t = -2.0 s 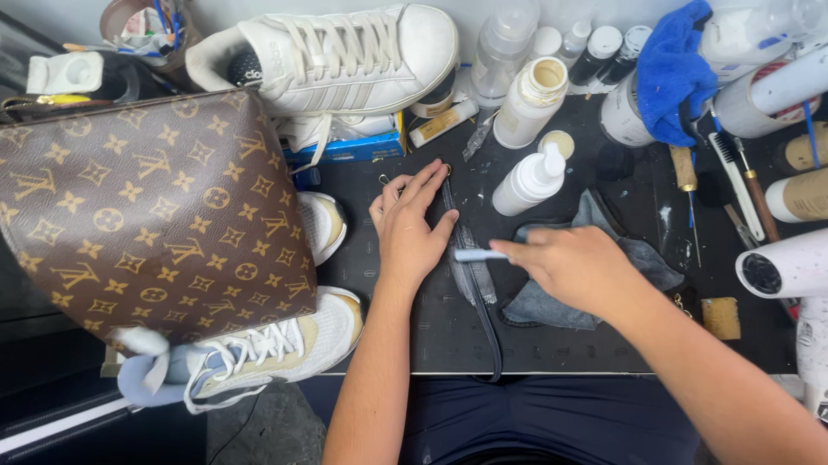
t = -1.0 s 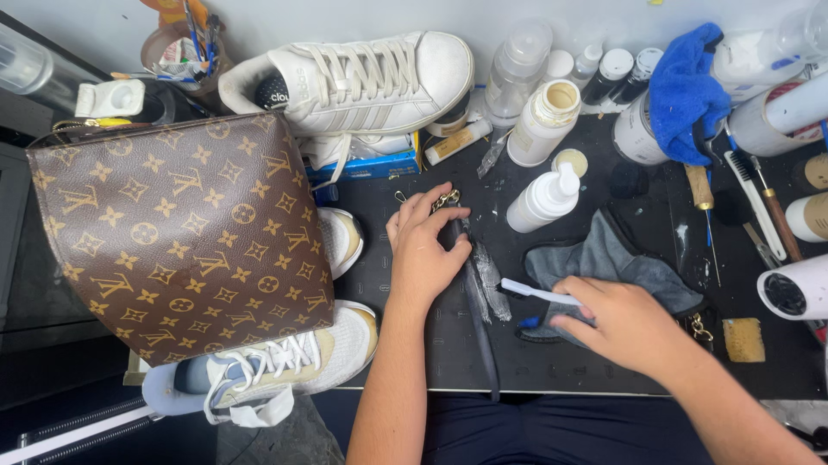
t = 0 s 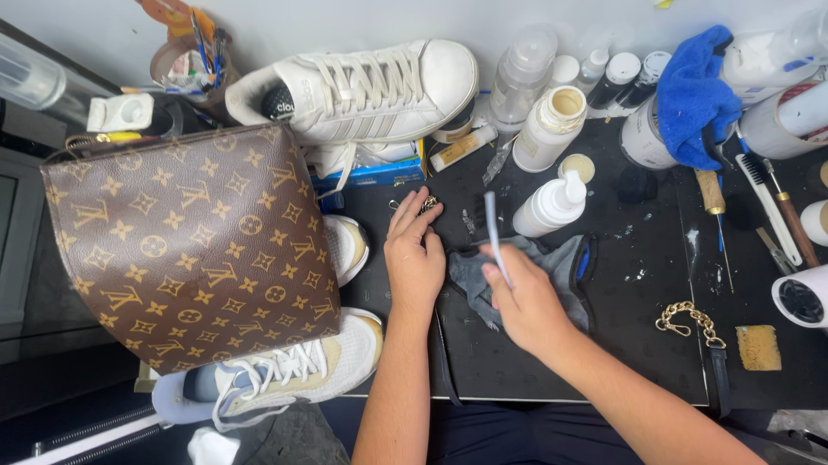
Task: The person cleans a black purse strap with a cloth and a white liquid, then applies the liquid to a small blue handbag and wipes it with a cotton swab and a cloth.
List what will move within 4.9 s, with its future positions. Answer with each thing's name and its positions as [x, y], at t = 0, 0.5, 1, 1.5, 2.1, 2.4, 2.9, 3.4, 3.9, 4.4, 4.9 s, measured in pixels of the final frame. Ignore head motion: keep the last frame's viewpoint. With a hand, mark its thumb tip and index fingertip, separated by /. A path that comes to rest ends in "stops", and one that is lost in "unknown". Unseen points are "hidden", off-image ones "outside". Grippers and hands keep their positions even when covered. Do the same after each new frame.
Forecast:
black purse strap with gold chain ends: [445, 351] [449, 346] [495, 368] [531, 347] [525, 340] [532, 338] [471, 331] [456, 337] [468, 373] stops
pale blue toothbrush: [495, 239] [543, 291] [544, 287] [559, 275] [587, 284] [640, 262] [647, 269] stops
grey and blue microfiber cloth: [537, 274] [551, 278] [551, 278] [551, 278] [551, 278] [551, 278] [551, 278] [555, 295] [528, 307] [558, 292] [559, 320]
left hand: [426, 233]/[439, 206] [422, 223]/[401, 194] [499, 245]/[493, 230] [494, 248]/[470, 242] [482, 241]/[455, 207] [475, 245]/[465, 206] [412, 214]/[416, 184] [419, 237]/[422, 212] [463, 257]/[489, 232] [467, 270]/[467, 275] [505, 307]/[519, 298]
right hand: [486, 270]/[482, 252] [538, 320]/[539, 305] [493, 339]/[536, 328] [510, 309]/[514, 296] [538, 313]/[560, 314] [621, 286]/[642, 282] [554, 295]/[587, 272] [574, 286]/[564, 267] [509, 336]/[468, 286] [568, 269]/[578, 225] [551, 260]/[589, 227]

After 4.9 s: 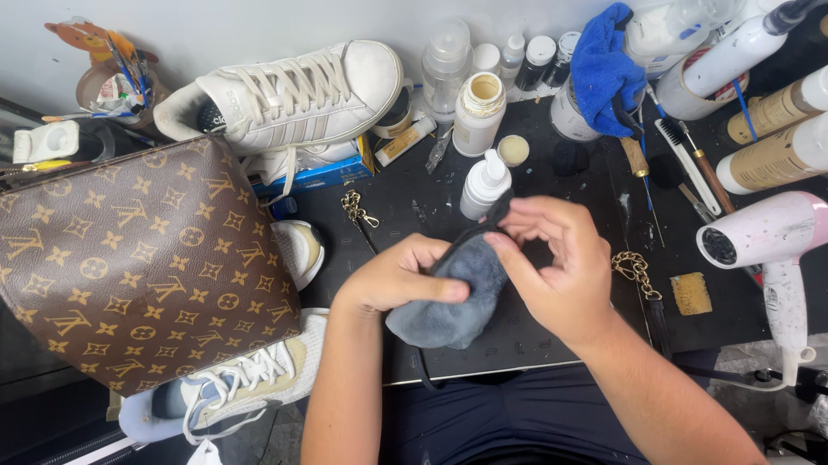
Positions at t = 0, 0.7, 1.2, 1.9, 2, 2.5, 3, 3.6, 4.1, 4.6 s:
black purse strap with gold chain ends: [423, 367] [423, 367] [423, 367] [423, 367] [423, 367] [423, 367] [423, 367] [423, 367] [423, 367] [391, 311]
grey and blue microfiber cloth: [455, 291] [438, 233] [435, 236] [434, 233] [435, 233] [424, 256] [424, 268] [436, 325] [482, 305] [491, 306]
white foam pump bottle: [485, 186] [518, 200] [474, 216] [493, 204] [528, 187] [536, 182] [501, 186] stops
left hand: [460, 293]/[475, 282] [444, 238]/[435, 191] [445, 249]/[445, 191] [441, 254]/[441, 190] [441, 256]/[442, 190] [407, 273]/[420, 198] [403, 293]/[422, 220] [411, 298]/[442, 260] [429, 288]/[433, 238] [349, 227]/[346, 208]
right hand: [495, 241]/[523, 204] [512, 228]/[520, 143] [480, 241]/[440, 186] [489, 230]/[503, 143] [502, 207]/[558, 116] [520, 195]/[579, 122] [510, 226]/[553, 138] [491, 277]/[467, 261] [506, 253]/[471, 252] [519, 260]/[485, 258]

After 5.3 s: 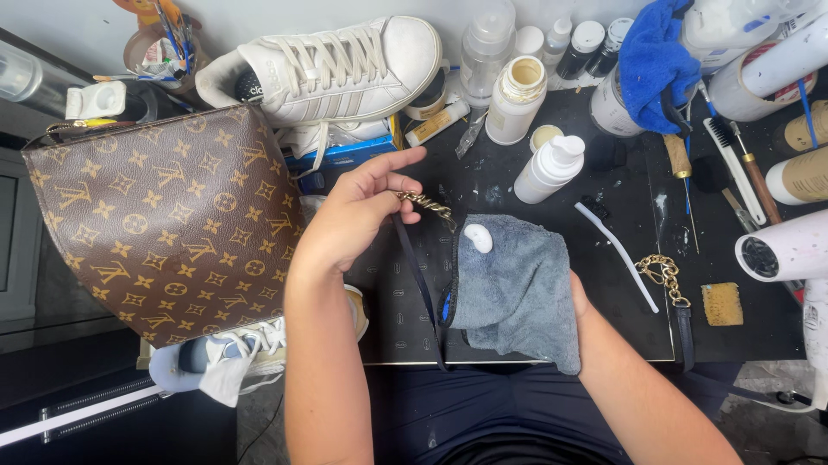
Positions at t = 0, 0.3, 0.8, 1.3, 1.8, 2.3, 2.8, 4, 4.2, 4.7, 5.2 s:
black purse strap with gold chain ends: [422, 287] [438, 290] [464, 298] [478, 287] [481, 287] [482, 324] [487, 335] [458, 234] [480, 344] [459, 234] [455, 232]
grey and blue microfiber cloth: [514, 287] [509, 285] [497, 285] [500, 279] [501, 283] [501, 285] [505, 290] [499, 297] [494, 299] stops
left hand: [403, 203]/[421, 152] [434, 206]/[451, 156] [476, 210]/[495, 173] [480, 206]/[491, 155] [497, 210]/[507, 161] [480, 190]/[486, 150] [463, 206]/[483, 184] [431, 190]/[449, 162] [466, 229]/[493, 189] [445, 186]/[451, 161] [421, 195]/[427, 159]
right hand: [531, 248]/[499, 246] [512, 245]/[483, 241] [489, 239]/[473, 220] [501, 259]/[499, 215] [493, 231]/[484, 207] [484, 237]/[471, 234] [493, 236]/[473, 245] [494, 255]/[468, 250] [488, 236]/[466, 243] [484, 255]/[473, 262] [486, 254]/[469, 263]

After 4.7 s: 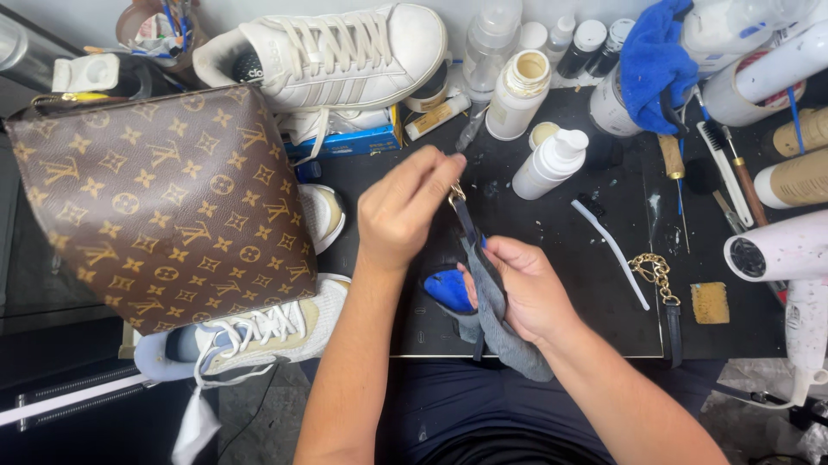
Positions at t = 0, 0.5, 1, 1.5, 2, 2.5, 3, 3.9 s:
black purse strap with gold chain ends: [467, 226] [461, 224] [457, 229] [435, 241] [449, 197] [459, 223] [463, 233] [436, 233]
grey and blue microfiber cloth: [489, 304] [488, 303] [483, 308] [472, 331] [482, 309] [489, 320] [487, 327] [478, 333]
left hand: [447, 181]/[456, 155] [421, 190]/[428, 154] [453, 211]/[479, 220] [404, 172]/[451, 181] [460, 208]/[479, 207] [447, 193]/[483, 216] [453, 176]/[472, 186] [422, 158]/[452, 174]
right hand: [481, 253]/[470, 259] [483, 252]/[465, 260] [471, 249]/[458, 258] [458, 283]/[446, 294] [475, 254]/[462, 266] [483, 266]/[470, 268] [483, 283]/[473, 293] [476, 309]/[478, 325]

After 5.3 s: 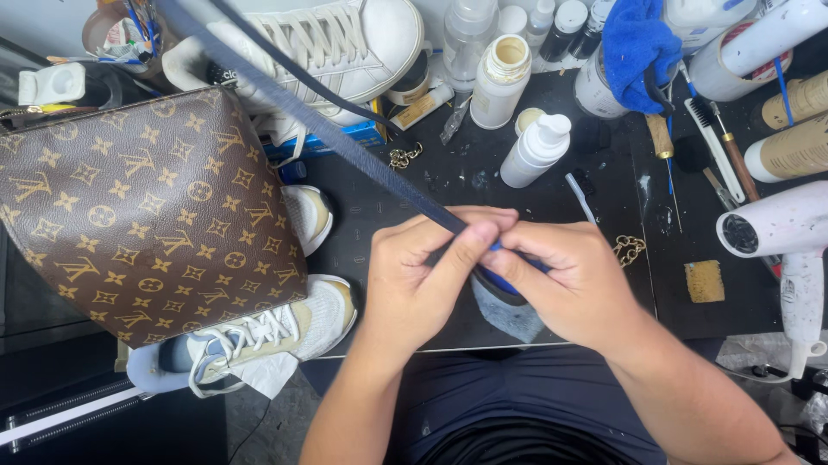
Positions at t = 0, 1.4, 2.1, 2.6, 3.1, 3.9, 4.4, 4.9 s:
black purse strap with gold chain ends: [382, 174] [336, 178] [349, 181] [328, 196] [347, 224] [266, 242] [322, 203] [362, 193]
grey and blue microfiber cloth: [505, 305] [475, 285] [478, 307] [493, 291] [501, 293] [527, 298] [534, 276] [526, 278]
left hand: [488, 232]/[501, 213] [422, 209]/[446, 208] [451, 258]/[460, 248] [430, 243]/[443, 234] [468, 277]/[463, 248] [359, 235]/[358, 232] [435, 246]/[431, 225] [476, 264]/[461, 229]
right hand: [489, 256]/[488, 254] [477, 295]/[453, 288] [468, 295]/[467, 299] [488, 317]/[499, 304] [485, 286]/[486, 272] [526, 274]/[520, 268] [547, 255]/[543, 231] [534, 247]/[547, 239]

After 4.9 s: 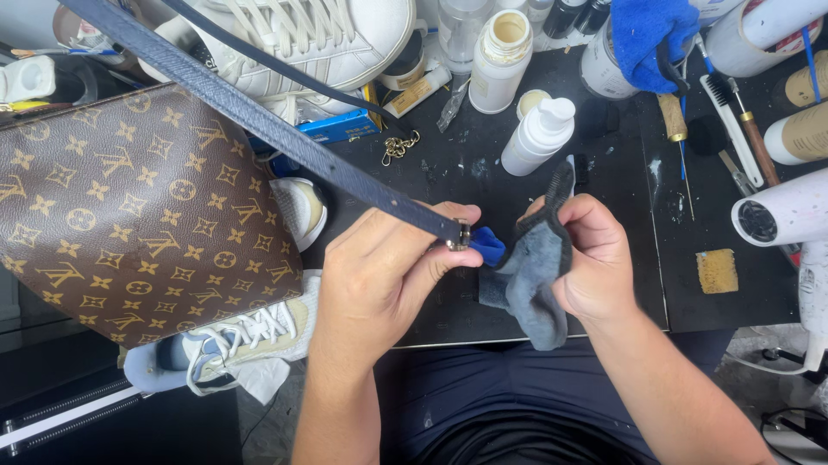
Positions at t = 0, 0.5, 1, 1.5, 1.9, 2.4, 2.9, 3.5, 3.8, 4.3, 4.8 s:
black purse strap with gold chain ends: [356, 183] [408, 133] [397, 137] [294, 134] [254, 173] [267, 241] [271, 262] [302, 249] [292, 258] [348, 280] [347, 277]
grey and blue microfiber cloth: [533, 269] [502, 294] [486, 297] [503, 310] [617, 276] [603, 265] [638, 265] [638, 265] [638, 265] [614, 251] [656, 258]
left hand: [478, 257]/[462, 220] [497, 232]/[465, 206] [457, 218]/[445, 209] [357, 195]/[362, 187] [334, 223]/[345, 200] [336, 275]/[366, 262] [341, 291]/[393, 298] [395, 248]/[408, 253] [371, 246]/[385, 277] [531, 261]/[517, 227] [559, 169]/[529, 116]
right hand: [541, 236]/[555, 228] [501, 251]/[503, 221] [480, 266]/[476, 256] [507, 292]/[503, 293] [676, 243]/[713, 231] [636, 267]/[627, 248] [487, 317]/[478, 267] [542, 267]/[518, 243] [565, 274]/[564, 231] [621, 279]/[634, 235] [660, 203]/[676, 128]

